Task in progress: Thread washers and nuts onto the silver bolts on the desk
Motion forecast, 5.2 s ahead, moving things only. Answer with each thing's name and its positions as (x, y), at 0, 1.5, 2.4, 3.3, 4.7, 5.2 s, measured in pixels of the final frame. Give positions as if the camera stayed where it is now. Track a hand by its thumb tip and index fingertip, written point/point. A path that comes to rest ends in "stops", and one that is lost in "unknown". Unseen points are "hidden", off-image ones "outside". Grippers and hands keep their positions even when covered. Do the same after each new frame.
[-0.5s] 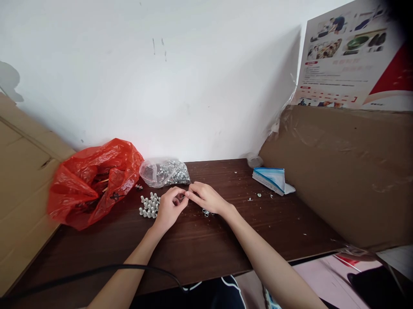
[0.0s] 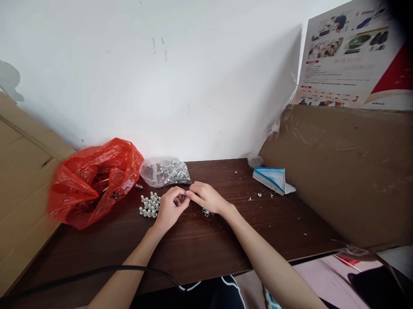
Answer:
left hand: (188, 198)/(188, 198) (186, 191)/(184, 186) (186, 190)/(185, 186) (188, 193)/(185, 190) stops
right hand: (186, 193)/(195, 200) (189, 187)/(189, 189) (191, 189)/(182, 188) (188, 191)/(180, 190) (188, 189)/(189, 193) (187, 193)/(186, 190)

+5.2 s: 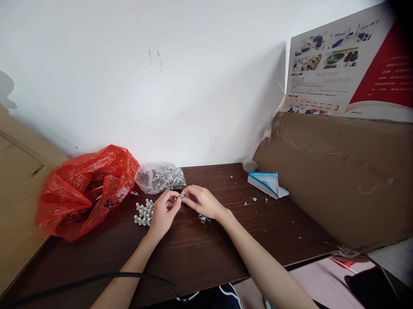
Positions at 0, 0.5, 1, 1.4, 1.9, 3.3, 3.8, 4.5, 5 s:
silver bolt with washer and nut: (181, 197) (180, 198) (180, 200) (179, 200) (180, 203) (184, 204) (184, 199) stops
right hand: (184, 200)/(182, 197) (182, 200)/(185, 200) (182, 197)/(189, 205) (182, 199)/(184, 200) (182, 198)/(189, 207) (182, 205)/(188, 204) (185, 195)/(192, 205) (187, 191)/(192, 201) (186, 192)/(191, 201)

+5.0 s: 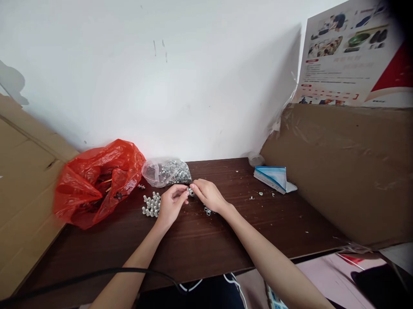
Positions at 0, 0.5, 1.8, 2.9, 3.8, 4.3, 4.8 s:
silver bolt with washer and nut: (190, 191) (189, 189) (193, 208) (193, 207) (193, 206) (191, 204) (188, 204)
left hand: (189, 190)/(188, 189) (190, 190)/(188, 186) (191, 203)/(193, 210) (191, 202)/(196, 207) (190, 202)/(193, 206) (189, 200)/(191, 205) (186, 199)/(189, 202)
right hand: (191, 185)/(197, 194) (190, 186)/(196, 193) (194, 198)/(199, 198) (196, 196)/(201, 196) (196, 196)/(201, 197) (196, 196)/(201, 196) (197, 192)/(202, 193)

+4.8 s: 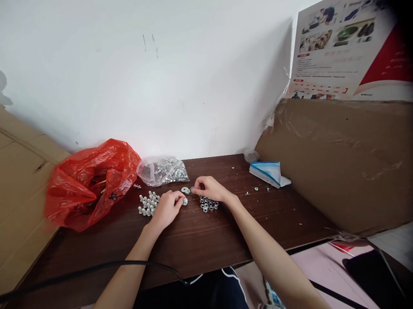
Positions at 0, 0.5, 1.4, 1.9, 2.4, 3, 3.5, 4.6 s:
flat silver washer: (193, 190) (193, 185) (182, 189) (182, 191) (183, 189) (193, 176) (188, 184) (186, 189)
left hand: (182, 197)/(186, 200) (181, 193)/(184, 198) (185, 192)/(186, 186) (184, 192)/(186, 185) (182, 193)/(187, 184) (174, 189)/(181, 183) (175, 192)/(183, 186) (179, 193)/(183, 183)
right hand: (193, 190)/(198, 191) (191, 185)/(196, 188) (183, 189)/(186, 192) (182, 190)/(182, 190) (178, 194)/(185, 196) (192, 178)/(190, 175) (190, 188)/(185, 184) (186, 191)/(185, 187)

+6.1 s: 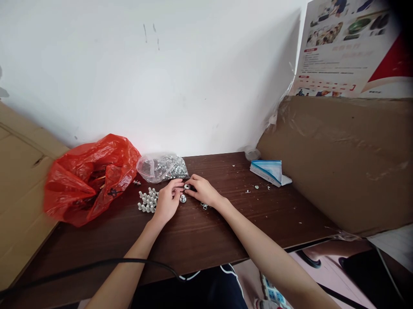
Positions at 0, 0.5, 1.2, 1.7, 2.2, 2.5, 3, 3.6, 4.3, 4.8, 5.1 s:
left hand: (180, 190)/(184, 180) (180, 189)/(182, 179) (178, 184)/(180, 178) (184, 183)/(183, 178) (187, 184)/(186, 179) (184, 184)/(175, 172) (182, 188)/(175, 172) (185, 192)/(177, 173) (185, 189)/(181, 182) (184, 188)/(181, 179) (184, 185)/(183, 177)
right hand: (186, 190)/(185, 187) (185, 190)/(185, 187) (185, 190)/(186, 188) (185, 187)/(185, 185) (181, 189)/(179, 185) (182, 186)/(176, 180) (184, 191)/(176, 182) (186, 192)/(181, 187) (184, 191)/(182, 184) stops

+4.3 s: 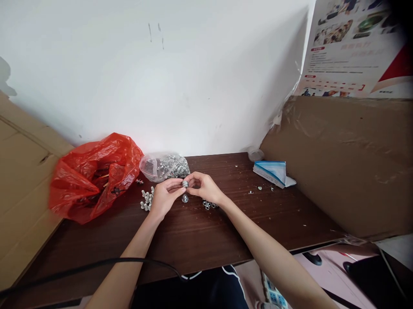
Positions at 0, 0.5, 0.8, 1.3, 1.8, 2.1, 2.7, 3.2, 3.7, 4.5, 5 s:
stack of silver washers: (185, 184) (184, 182) (186, 182) (188, 184) (186, 184) (183, 185) (184, 184) (174, 194) (173, 194) (175, 193) (174, 198)
left hand: (188, 188)/(184, 181) (187, 187)/(184, 178) (187, 184)/(185, 177) (189, 182)/(191, 179) (185, 181)/(190, 180) (184, 181)/(188, 179) (179, 174)/(187, 180) (173, 173)/(177, 188) (170, 174)/(175, 188) (173, 173)/(181, 186) (173, 172)/(179, 187)
right hand: (187, 190)/(184, 183) (185, 188)/(184, 182) (188, 187)/(186, 183) (187, 188)/(183, 182) (185, 188)/(182, 183) (183, 189)/(181, 183) (184, 188)/(180, 182) (175, 197)/(169, 189) (173, 197)/(169, 190) (176, 196)/(172, 191) (172, 203)/(169, 197)

